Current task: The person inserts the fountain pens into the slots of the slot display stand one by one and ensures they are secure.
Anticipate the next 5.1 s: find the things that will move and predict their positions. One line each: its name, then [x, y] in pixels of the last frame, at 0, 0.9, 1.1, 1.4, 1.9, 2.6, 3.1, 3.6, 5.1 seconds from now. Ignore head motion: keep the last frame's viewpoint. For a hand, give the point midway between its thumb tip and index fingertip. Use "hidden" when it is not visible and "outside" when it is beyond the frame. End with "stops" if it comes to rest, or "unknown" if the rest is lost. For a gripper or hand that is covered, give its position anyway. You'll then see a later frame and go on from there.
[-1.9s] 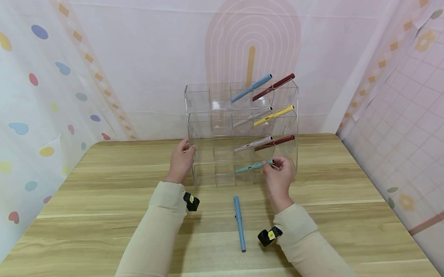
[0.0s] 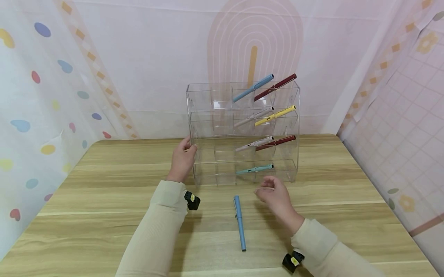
light blue fountain pen: [240, 223] [240, 223] [240, 223] [240, 223] [241, 222] [246, 220] [252, 215] [262, 202] [292, 162]
right hand: [249, 184] [227, 198] [225, 199] [224, 199] [223, 203] [232, 196] [241, 189] [258, 177] [298, 155]

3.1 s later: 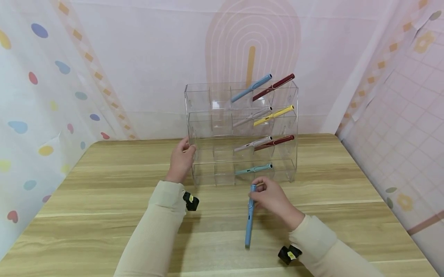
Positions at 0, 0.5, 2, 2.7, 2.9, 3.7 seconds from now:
light blue fountain pen: [250, 215] [261, 202] [291, 162] [283, 164] [281, 165] [277, 168]
right hand: [240, 189] [257, 177] [297, 155] [286, 160] [283, 162] [277, 164]

